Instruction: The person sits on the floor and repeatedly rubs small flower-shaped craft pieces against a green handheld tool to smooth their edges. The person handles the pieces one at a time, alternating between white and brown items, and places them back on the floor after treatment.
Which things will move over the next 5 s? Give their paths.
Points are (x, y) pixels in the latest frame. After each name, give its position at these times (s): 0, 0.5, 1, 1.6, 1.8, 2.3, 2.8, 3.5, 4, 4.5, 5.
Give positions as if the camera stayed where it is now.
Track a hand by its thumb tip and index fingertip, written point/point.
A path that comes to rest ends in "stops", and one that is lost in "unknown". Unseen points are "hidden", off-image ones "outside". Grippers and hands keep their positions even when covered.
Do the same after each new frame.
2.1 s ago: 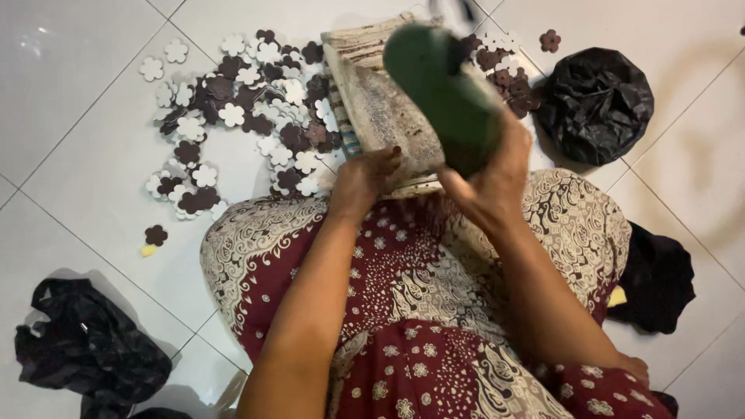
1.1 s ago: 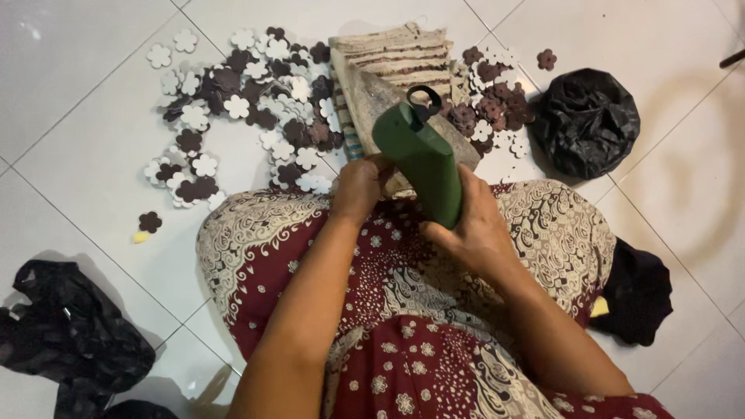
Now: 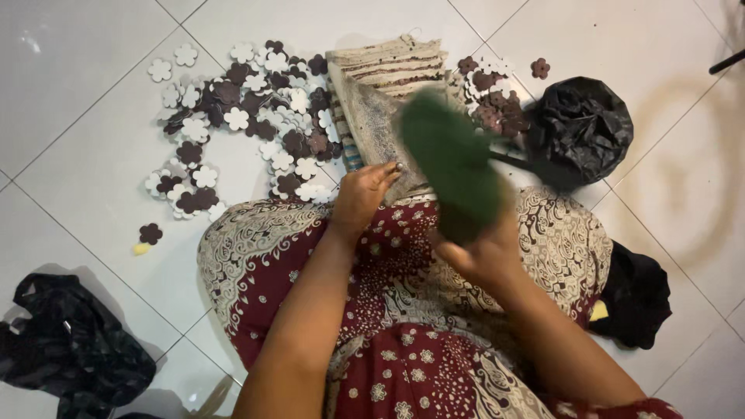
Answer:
green plastic shoe last: (452, 163) (517, 160) (426, 123) (418, 136) (418, 136) (418, 136) (418, 136) (408, 138) (408, 137) (425, 122) (418, 162)
thin metal hole punch: (398, 168) (395, 168) (385, 163) (372, 161) (374, 163) (345, 146) (361, 153) (369, 156) (382, 164) (389, 163) (395, 163)
left hand: (398, 173)/(397, 164) (396, 178)/(394, 175) (388, 175)/(387, 169) (384, 167)/(383, 156) (386, 168)/(386, 158) (352, 145)/(353, 142) (371, 151)/(370, 145) (382, 161)/(380, 156) (390, 170)/(387, 164) (393, 172)/(398, 166) (392, 174)/(397, 160)
right hand: (441, 235)/(492, 168) (437, 246)/(454, 207) (426, 189)/(462, 134) (391, 182)/(405, 164) (393, 177)/(400, 161) (395, 180)/(400, 166) (396, 182)/(394, 164) (426, 161)/(444, 142) (418, 166)/(441, 142) (424, 189)/(460, 132) (429, 229)/(459, 164)

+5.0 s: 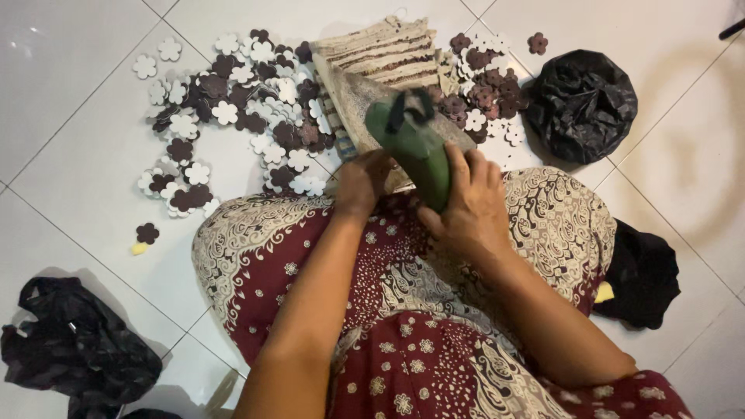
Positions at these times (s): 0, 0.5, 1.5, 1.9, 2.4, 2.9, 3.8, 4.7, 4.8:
green plastic shoe last: (413, 149) (522, 154) (431, 113) (405, 123) (415, 125) stops
thin metal hole punch: (393, 151) (399, 150) (386, 150) (371, 145) (373, 148) (357, 135) (274, 108) (341, 120) (350, 125)
brown flower cutout: hidden hidden hidden hidden hidden hidden (313, 143) (389, 158) (388, 155)
left hand: (390, 162)/(394, 148) (399, 156)/(397, 162) (394, 155)/(390, 148) (382, 151)/(380, 142) (389, 153)/(383, 150) (366, 138)/(366, 124) (291, 108)/(282, 91) (357, 127)/(356, 111) (361, 134)/(361, 120)
right hand: (429, 217)/(457, 149) (450, 230)/(483, 177) (429, 176)/(467, 123) (398, 169)/(417, 122) (397, 165)/(409, 145) (405, 169)/(413, 149) (327, 154)/(315, 138) (397, 150)/(400, 145) (400, 149)/(402, 141)

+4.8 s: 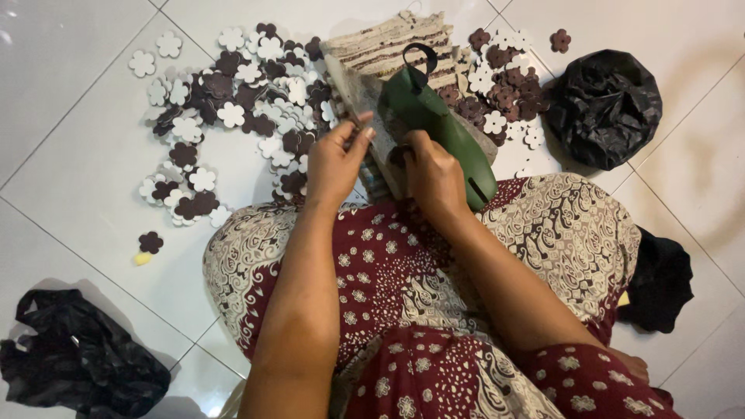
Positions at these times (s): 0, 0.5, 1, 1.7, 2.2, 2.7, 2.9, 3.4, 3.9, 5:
green plastic shoe last: (438, 132) (434, 105) (484, 148) (483, 143) (465, 127) (442, 156) (446, 158) (514, 142) (435, 151) (428, 151)
thin metal hole punch: (357, 123) (366, 132) (370, 128) (381, 138) (397, 144) (400, 144) (402, 144) (405, 143) hidden hidden
left hand: (369, 133)/(368, 118) (370, 144)/(363, 136) (383, 141)/(384, 132) (392, 146)/(395, 139) (398, 153)/(395, 143) (386, 155)/(398, 144) (398, 152)/(400, 143) (408, 150)/(408, 142) (399, 154)/(403, 147) (396, 154)/(401, 144)
right hand: (410, 149)/(411, 141) (437, 154)/(471, 104) (476, 172)/(479, 161) (472, 163)/(474, 151) (439, 185)/(482, 122) (444, 226)/(474, 162) (441, 218)/(474, 152) (468, 222)/(514, 169) (433, 207)/(463, 135) (433, 209)/(448, 153)

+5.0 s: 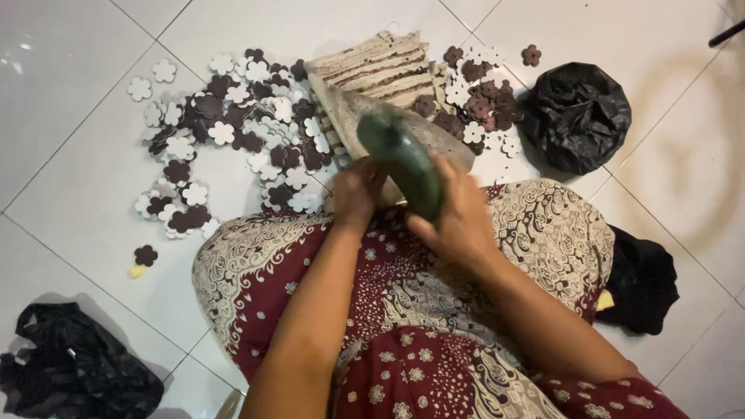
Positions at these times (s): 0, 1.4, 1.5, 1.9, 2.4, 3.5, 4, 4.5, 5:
green plastic shoe last: (404, 161) (424, 143) (424, 143) (424, 143) (424, 143) (424, 143) (423, 144) (418, 140) (413, 131)
thin metal hole punch: hidden (349, 155) (344, 154) (268, 149) (259, 134) (335, 134) (359, 145) (362, 145) (380, 151)
brown flower cutout: hidden (386, 167) (388, 167) (426, 137) hidden hidden hidden hidden hidden
left hand: (386, 167)/(390, 157) (366, 157)/(357, 158) (348, 149)/(345, 150) (279, 144)/(276, 128) (263, 129)/(257, 116) (343, 136)/(345, 123) (369, 149)/(371, 140) (369, 149)/(371, 143) (384, 159)/(385, 148)
right hand: (420, 218)/(430, 164) (394, 177)/(396, 164) (397, 175)/(397, 162) (439, 152)/(439, 135) (336, 177)/(330, 161) (388, 159)/(391, 151) (443, 177)/(467, 138) (432, 183)/(450, 143) (403, 185)/(448, 128)

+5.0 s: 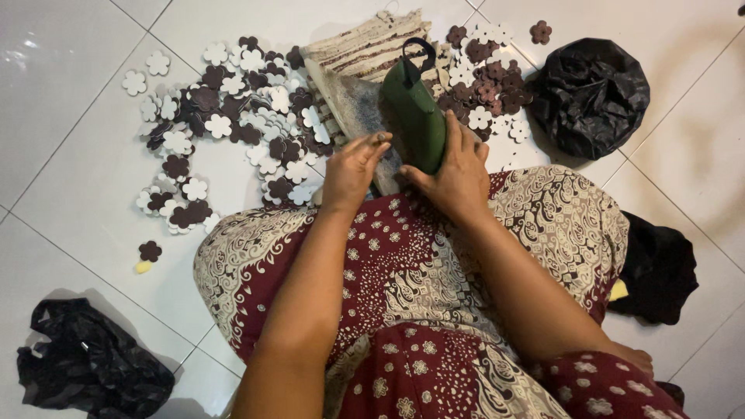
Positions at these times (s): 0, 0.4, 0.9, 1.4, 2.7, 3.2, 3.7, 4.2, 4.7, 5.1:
green plastic shoe last: (414, 119) (425, 117) (401, 152) (413, 140) (441, 126) (421, 116) (411, 118) (418, 125) stops
thin metal hole punch: (383, 140) (390, 136) (392, 136) (393, 136) (392, 139) (388, 139) (370, 141) (369, 144) (332, 126) (250, 117)
brown flower cutout: hidden hidden hidden hidden hidden (388, 147) (390, 145) (393, 152) (405, 146) hidden
left hand: (387, 148)/(389, 136) (387, 152)/(394, 136) (387, 153)/(390, 143) (393, 145)/(393, 135) (394, 147)/(396, 145) (384, 148)/(387, 130) (380, 145)/(379, 135) (384, 150)/(377, 149) (342, 130)/(341, 117) (265, 113)/(257, 97)
right hand: (407, 175)/(453, 114) (436, 184)/(474, 123) (416, 210)/(446, 140) (432, 208)/(471, 138) (429, 203)/(461, 149) (424, 174)/(463, 113) (402, 160)/(423, 119) (399, 160)/(402, 144) (420, 158)/(422, 137) (400, 141)/(394, 126)

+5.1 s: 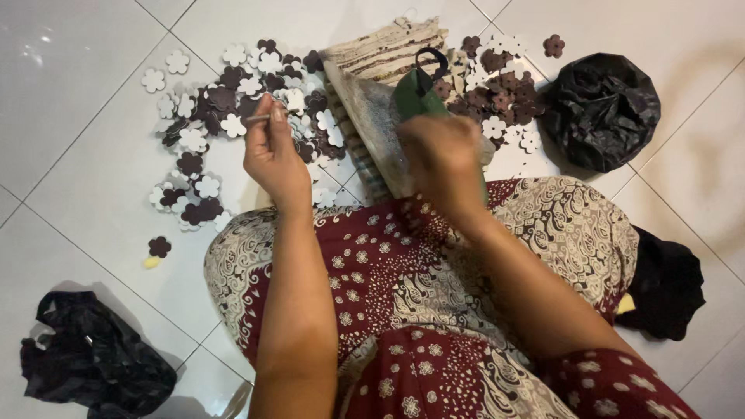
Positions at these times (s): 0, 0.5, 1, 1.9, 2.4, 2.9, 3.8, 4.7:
green plastic shoe last: (428, 119) (428, 119) (428, 119) (428, 119) (437, 139) (439, 138) (493, 109) (430, 157)
thin metal hole punch: (263, 118) (286, 116) (289, 118) (351, 127) (380, 140) (383, 145) (391, 146) hidden
left hand: (278, 114)/(271, 99) (298, 115)/(297, 104) (302, 115)/(300, 104) (359, 131)/(359, 119) (391, 147)/(393, 138) (391, 151)/(391, 142) (396, 153)/(400, 144) (397, 161)/(401, 155)
right hand: (411, 147)/(405, 131) (329, 149)/(327, 138) (331, 147)/(330, 134) (393, 145)/(390, 142) (455, 172)/(481, 129) (454, 171)/(471, 133) (467, 163)/(495, 117) (432, 220)/(464, 150)

